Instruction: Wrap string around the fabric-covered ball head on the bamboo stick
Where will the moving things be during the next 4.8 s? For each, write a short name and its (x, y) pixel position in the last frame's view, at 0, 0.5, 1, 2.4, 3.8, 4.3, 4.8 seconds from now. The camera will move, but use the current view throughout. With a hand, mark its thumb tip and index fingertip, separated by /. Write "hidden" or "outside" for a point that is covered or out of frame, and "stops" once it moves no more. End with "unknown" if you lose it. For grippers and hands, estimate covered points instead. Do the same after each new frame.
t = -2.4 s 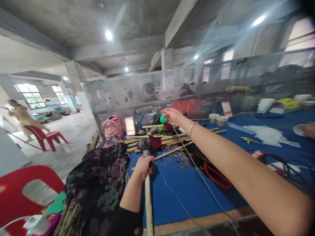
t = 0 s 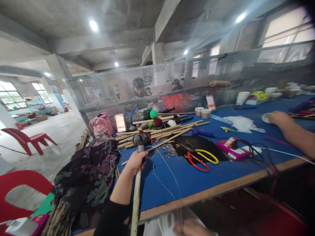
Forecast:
bamboo stick with fabric-covered ball head: (138, 180) (139, 181) (136, 172) (147, 179) (148, 175) (149, 175) (144, 180)
grey string: hidden (162, 189) (168, 179) (174, 184) (178, 180) (179, 182) (180, 182)
left hand: (148, 152)/(144, 153) (152, 150)/(148, 152) (147, 141)/(145, 145) (149, 143)/(154, 152) (148, 143)/(153, 148) (150, 144)/(156, 150) (147, 143)/(151, 148)

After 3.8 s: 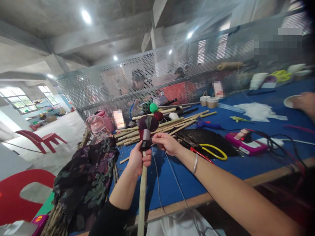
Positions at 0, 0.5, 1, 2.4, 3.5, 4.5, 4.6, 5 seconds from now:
left hand: (144, 141)/(149, 146) (147, 142)/(154, 148) (143, 140)/(148, 146) (142, 141)/(152, 146) (143, 142)/(149, 153) (138, 140)/(148, 146) (136, 139)/(148, 146) (133, 141)/(147, 157)

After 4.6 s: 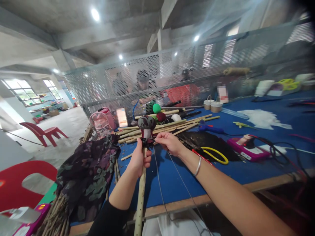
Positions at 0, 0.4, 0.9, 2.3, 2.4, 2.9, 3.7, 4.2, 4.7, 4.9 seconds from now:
bamboo stick with fabric-covered ball head: (143, 177) (145, 177) (148, 171) (152, 174) (152, 173) (154, 173) (151, 176) (149, 178) stops
grey string: (182, 180) (182, 180) (184, 178) (185, 180) (186, 180) (188, 181) (188, 183) (185, 182) stops
left hand: (140, 137)/(151, 145) (137, 139)/(150, 155) (151, 142)/(150, 139) (152, 144)/(159, 152) (154, 144)/(160, 152) (163, 161)/(154, 165) (161, 144)/(158, 150) (154, 145)/(150, 154) (153, 145)/(150, 155) (152, 146)/(151, 157)
right hand: (154, 139)/(159, 141) (156, 140)/(157, 140) (157, 136)/(159, 138) (159, 141)/(159, 142) (158, 140)/(158, 141) (160, 143)/(157, 142) (153, 146)/(156, 146) (152, 143)/(157, 145) (153, 146)/(158, 146) (155, 146)/(159, 146)

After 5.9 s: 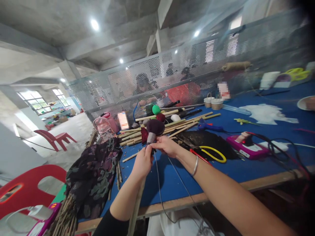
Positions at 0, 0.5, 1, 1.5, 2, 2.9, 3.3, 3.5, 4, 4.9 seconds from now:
bamboo stick with fabric-covered ball head: (143, 180) (144, 181) (148, 178) (145, 187) (144, 200) (139, 184) (141, 185) (140, 185) (144, 182) (146, 186)
grey string: (181, 181) (180, 183) (181, 183) (181, 186) (178, 199) (170, 187) (173, 188) (175, 186) (171, 183) (184, 184)
left hand: (151, 145)/(152, 153) (137, 145)/(146, 156) (139, 147)/(154, 155) (140, 155)/(145, 162) (141, 166)/(146, 174) (136, 160)/(142, 157) (145, 161)/(146, 157) (142, 162)/(144, 164) (141, 166)/(145, 171) (147, 154)/(149, 159)
right hand: (150, 145)/(152, 144) (149, 147)/(152, 148) (152, 150)/(151, 149) (146, 154)/(150, 155) (152, 166)/(157, 165) (144, 158)/(146, 156) (142, 157)/(144, 155) (145, 155)/(150, 157) (147, 158)/(142, 153) (151, 150)/(154, 152)

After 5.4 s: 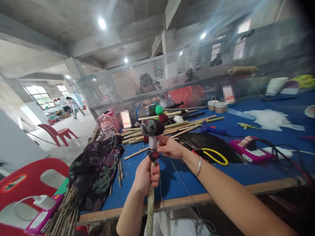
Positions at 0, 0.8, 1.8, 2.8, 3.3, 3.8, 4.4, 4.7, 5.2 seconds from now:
bamboo stick with fabric-covered ball head: (152, 181) (149, 181) (148, 185) (150, 171) (150, 167) (146, 164) (148, 173) (144, 175) (143, 172)
grey string: (182, 182) (186, 183) (181, 185) (182, 177) (183, 174) (173, 168) (178, 174) (181, 178) (180, 176)
left hand: (152, 154)/(154, 165) (153, 156)/(153, 159) (145, 156)/(147, 162) unknown
right hand: (157, 151)/(152, 144) (154, 150)/(157, 152) (150, 152)/(154, 154) (156, 142)/(157, 142) (156, 143)/(160, 146) (149, 143)/(155, 146) (153, 143)/(155, 144) (152, 142)/(155, 144) (155, 140)/(160, 143)

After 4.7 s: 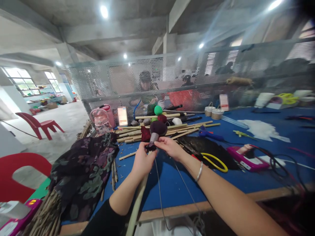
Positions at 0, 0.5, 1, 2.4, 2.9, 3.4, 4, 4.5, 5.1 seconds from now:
bamboo stick with fabric-covered ball head: (143, 180) (143, 177) (151, 174) (147, 175) (150, 178) (144, 178) (146, 179) (146, 177) (144, 175)
left hand: (158, 150)/(152, 146) (157, 146)/(151, 143) (157, 146)/(161, 149) (150, 144)/(153, 151) (153, 147)/(161, 153) (153, 148)/(154, 149) (151, 147)/(153, 151) (151, 145)/(153, 151) (148, 145)/(150, 150)
right hand: (154, 144)/(156, 146) (158, 142)/(162, 145) (160, 142)/(162, 143) (160, 141)/(162, 145) (161, 144)/(156, 145) (154, 147)/(158, 149) (156, 147)/(155, 151) (155, 149)/(155, 154) (153, 145)/(158, 154)

